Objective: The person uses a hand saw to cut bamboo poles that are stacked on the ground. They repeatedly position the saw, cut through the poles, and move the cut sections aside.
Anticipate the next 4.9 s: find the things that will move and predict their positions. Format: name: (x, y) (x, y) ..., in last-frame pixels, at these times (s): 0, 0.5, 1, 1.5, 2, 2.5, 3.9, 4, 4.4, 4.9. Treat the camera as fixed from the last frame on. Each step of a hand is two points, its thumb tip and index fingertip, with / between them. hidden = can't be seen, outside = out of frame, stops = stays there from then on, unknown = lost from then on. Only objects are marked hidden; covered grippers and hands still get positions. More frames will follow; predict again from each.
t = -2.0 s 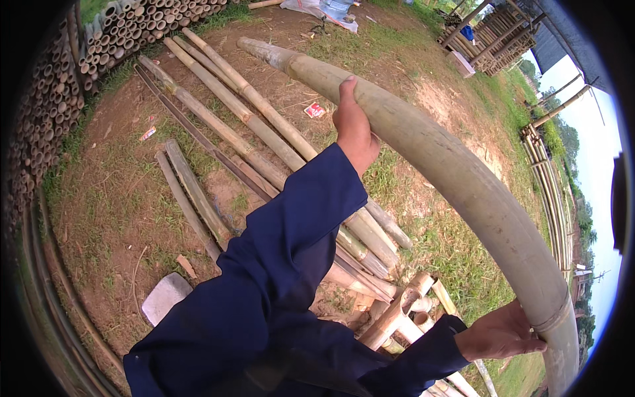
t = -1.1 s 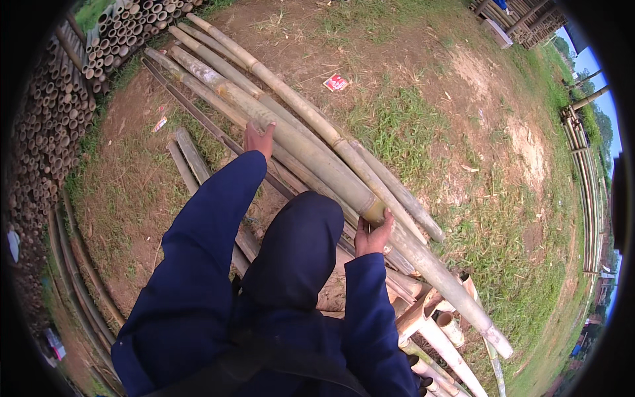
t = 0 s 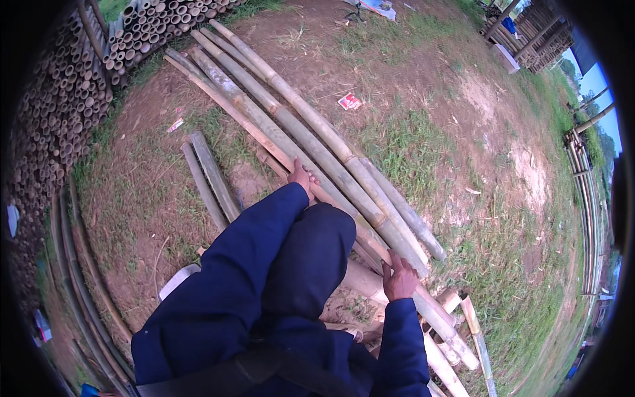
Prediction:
thin split bamboo strip: (288, 163) (308, 161) (316, 159) (318, 159) (365, 218) (384, 246) (364, 224) (363, 221) (390, 258) (396, 264)
left hand: (293, 157)/(304, 170) (330, 170)/(328, 171) (336, 171)/(336, 177) (338, 170)/(344, 173) (380, 197)/(367, 184) (382, 281)/(400, 260) (355, 256)/(382, 235) (358, 257)/(384, 237) (365, 256)/(384, 237) (376, 270)/(391, 246)
right hand: (381, 265)/(390, 248) (409, 281)/(418, 269) (422, 284)/(430, 273) (425, 283)/(435, 270) (404, 280)/(414, 271) (389, 277)/(404, 266) (376, 252)/(385, 246) (383, 259)/(398, 252) outside (314, 390)/(318, 395)

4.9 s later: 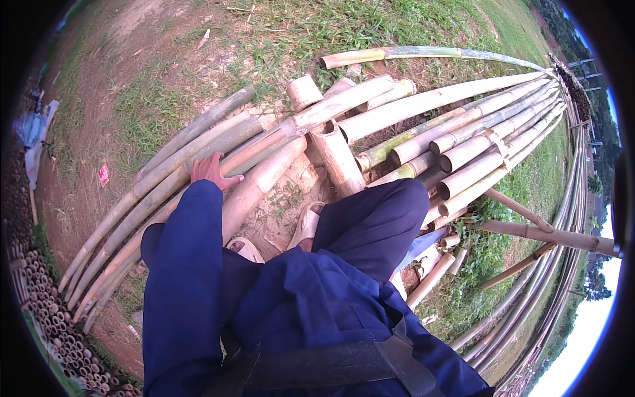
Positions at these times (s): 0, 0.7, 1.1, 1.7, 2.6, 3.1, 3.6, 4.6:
thin split bamboo strip: (224, 166) (240, 158) stops
orange-handled hand saw: hidden (482, 229) (322, 147) (304, 156) (296, 136) (297, 145) (318, 173) (322, 179)
left hand: (241, 179)/(221, 156) (251, 173)/(236, 140) (245, 177)/(231, 155) stops
right hand: (383, 260)/(393, 256) (431, 282)/(438, 280) (343, 192)/(346, 186) (321, 211)/(322, 203) (316, 192)/(317, 186) (320, 203)/(325, 202) (337, 227)/(338, 222) (342, 236)/(341, 222)

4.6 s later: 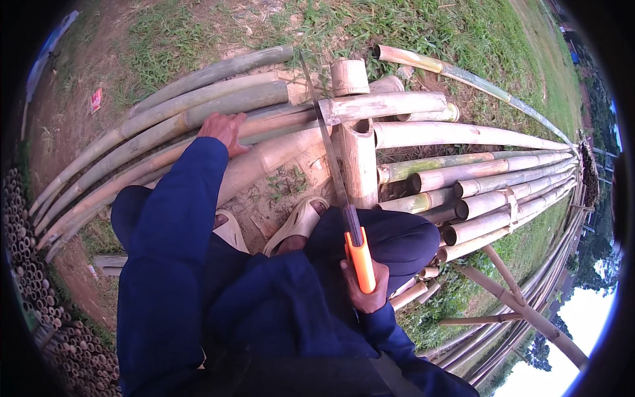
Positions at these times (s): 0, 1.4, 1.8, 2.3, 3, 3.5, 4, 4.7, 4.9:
thick green bamboo pole: (254, 137) (253, 124) (200, 146) (231, 131) (239, 129) stops
orange-handled hand saw: (339, 185) (328, 158) (333, 145) (330, 148) (339, 164) (337, 170) (332, 146) (335, 178) (331, 138)
left hand: (246, 149)/(242, 117) (254, 141)/(250, 107) (150, 73)/(145, 94) (231, 120)/(219, 116) (234, 119)/(221, 121) stops
right hand: (340, 253)/(344, 238) (332, 212)/(340, 202) (341, 210)/(345, 199) (340, 213)/(346, 198) (348, 234)/(353, 224) (343, 239)/(349, 237) (337, 217)/(342, 209) (340, 246)/(346, 234) (336, 211)/(342, 206)

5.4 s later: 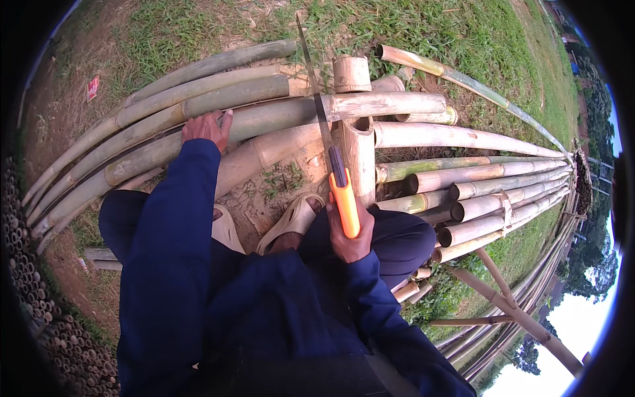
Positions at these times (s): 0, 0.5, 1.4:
orange-handled hand saw: (328, 139) (322, 119) (323, 113)
right hand: (330, 213)/(333, 205) (324, 182)/(329, 181) (325, 189)/(330, 182)

